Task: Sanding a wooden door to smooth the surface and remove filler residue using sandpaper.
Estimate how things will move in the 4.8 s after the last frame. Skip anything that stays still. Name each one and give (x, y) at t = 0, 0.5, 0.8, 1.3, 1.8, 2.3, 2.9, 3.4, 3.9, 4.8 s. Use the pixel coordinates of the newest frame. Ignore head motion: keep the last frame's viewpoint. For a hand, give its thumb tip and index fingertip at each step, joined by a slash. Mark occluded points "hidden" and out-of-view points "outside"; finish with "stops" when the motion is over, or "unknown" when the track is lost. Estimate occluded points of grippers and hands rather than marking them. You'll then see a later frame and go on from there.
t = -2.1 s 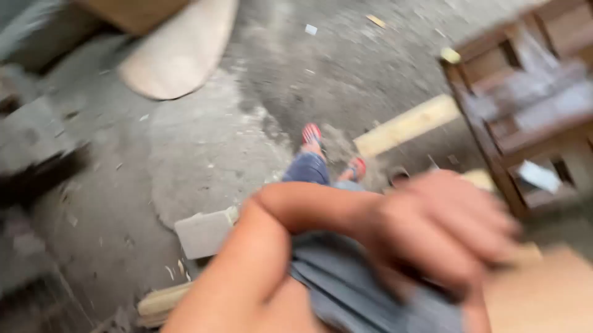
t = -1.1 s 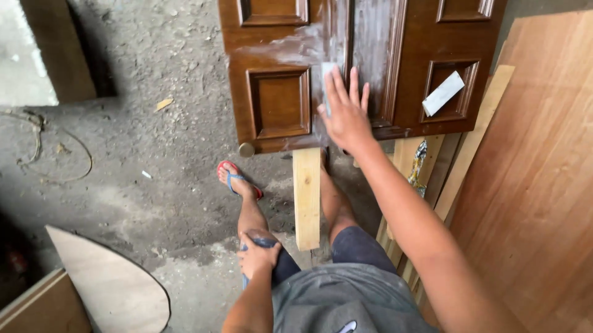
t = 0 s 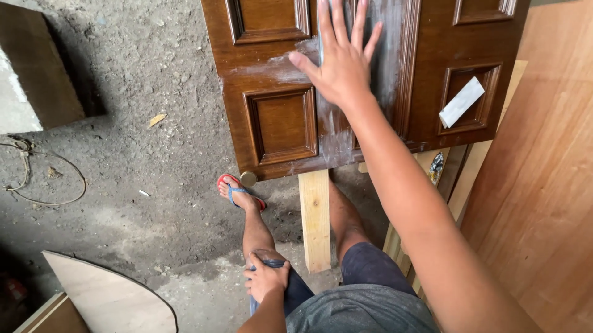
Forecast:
folded gray sandpaper: (322, 35) (316, 36) (317, 52) (316, 63) (320, 57) (328, 79) (334, 61) (332, 68) (333, 56) (322, 66)
right hand: (290, 55)/outside (283, 74)/(316, 14) (282, 91)/(315, 31) (285, 92)/(317, 33) (290, 90)/(321, 32) (298, 109)/(326, 60) (306, 91)/(340, 39) (303, 94)/(335, 45) (311, 83)/(344, 32) (286, 105)/(319, 50)

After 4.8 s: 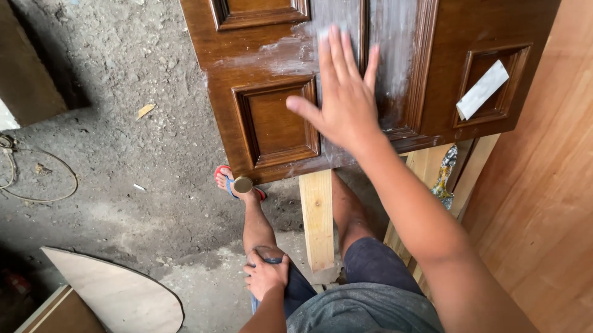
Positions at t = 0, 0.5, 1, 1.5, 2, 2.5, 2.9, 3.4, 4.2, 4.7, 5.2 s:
folded gray sandpaper: (327, 54) (325, 55) (320, 42) (351, 84) (448, 135) (403, 89) (335, 44) (310, 41) (335, 55) (330, 51) (461, 140)
left hand: (286, 256)/(251, 252) (284, 254)/(250, 252) (280, 257)/(244, 255) (341, 196)/(332, 192) (383, 131)/(353, 56) (328, 98)/(285, 36) (279, 77)/(259, 37) (303, 179)/(291, 154) (282, 241)/(271, 223) (285, 240)/(276, 224) (332, 118)/(359, 74)
right hand: (285, 102)/(323, 34) (286, 109)/(318, 42) (278, 93)/(309, 28) (356, 109)/(346, 79) (463, 136)/(448, 121) (405, 107)/(401, 81) (333, 71)/(330, 39) (314, 64)/(307, 29) (337, 88)/(325, 56) (328, 79)/(311, 54) (466, 144)/(455, 125)

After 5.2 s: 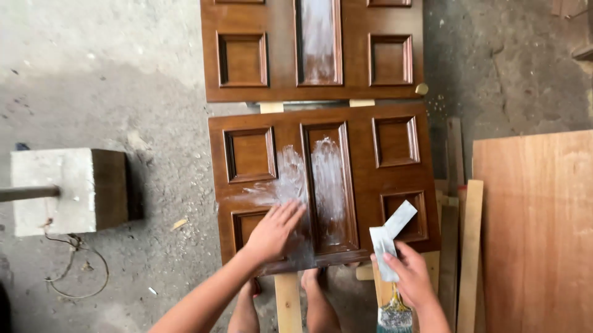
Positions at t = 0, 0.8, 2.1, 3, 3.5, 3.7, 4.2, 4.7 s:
folded gray sandpaper: (385, 253) (401, 271) (417, 265) (374, 252) (374, 266) (374, 248) (373, 264) (370, 248)
left hand: (291, 233)/(305, 207) (349, 215)/(336, 170) (363, 324)/(365, 274) outside outside outside outside outside
right hand: (385, 255)/(381, 242) (401, 271)/(404, 268) (421, 269)/(428, 267) (368, 267)/(374, 241) (372, 285)/(373, 257) (379, 268)/(372, 243) (382, 289)/(370, 257) (379, 273)/(366, 241)

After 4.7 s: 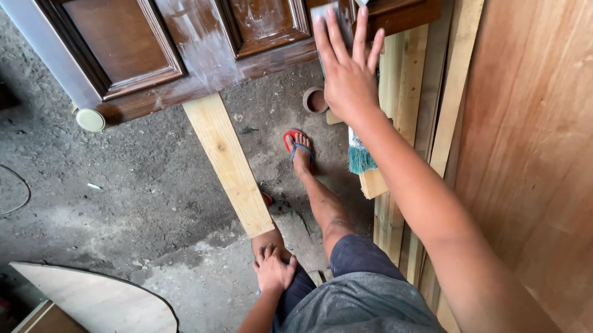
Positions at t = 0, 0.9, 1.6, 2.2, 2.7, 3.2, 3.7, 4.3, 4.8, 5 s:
folded gray sandpaper: (326, 35) (331, 53) (319, 5) outside outside outside outside outside outside outside
folded whitish sandpaper: (361, 2) (361, 2) (361, 2) (361, 2) (361, 2) (361, 2) outside outside outside outside
left hand: (293, 256)/(280, 251) (293, 254)/(281, 250) (291, 258)/(284, 247) (307, 257)/(293, 244) (339, 248)/(329, 231) (328, 233)/(320, 218) (334, 66)/(334, 27) outside outside outside
right hand: (343, 74)/(317, 18) (331, 88)/(326, 33) unknown

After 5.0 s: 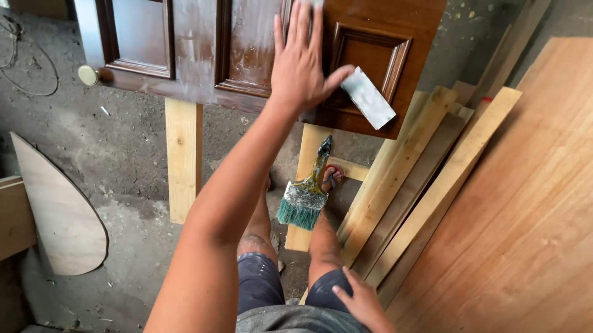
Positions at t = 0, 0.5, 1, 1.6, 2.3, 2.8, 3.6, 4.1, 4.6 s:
folded gray sandpaper: (308, 19) (303, 44) (309, 21) (314, 25) (318, 44) (324, 17) (316, 38) (314, 4) (311, 20)
left hand: (356, 70)/(316, 9) (349, 91)/(311, 33) (351, 81)/(317, 15) (355, 82)/(328, 12) (359, 110)/(330, 36) (369, 84)/(334, 13) (361, 94)/(329, 24) (363, 77)/(324, 8) (360, 81)/(318, 17)
right hand: (334, 286)/(344, 265) (318, 287)/(328, 261) (307, 261)/(324, 244) (308, 250)/(333, 233) (328, 240)/(346, 228) (330, 240)/(349, 229) stops

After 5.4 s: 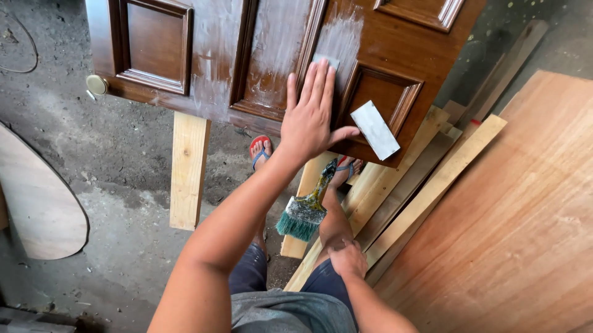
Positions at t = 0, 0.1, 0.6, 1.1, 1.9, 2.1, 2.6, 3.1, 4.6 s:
folded gray sandpaper: (322, 76) (333, 43) (326, 62) (326, 65) (324, 67) (324, 67) (325, 68) (337, 43) (338, 69)
left hand: (365, 130)/(332, 65) (370, 109)/(337, 44) (364, 118)/(333, 55) (364, 118)/(334, 54) (381, 92)/(344, 28) (368, 121)/(334, 56) (365, 128)/(335, 64) (375, 106)/(345, 38) (376, 128)/(350, 63)

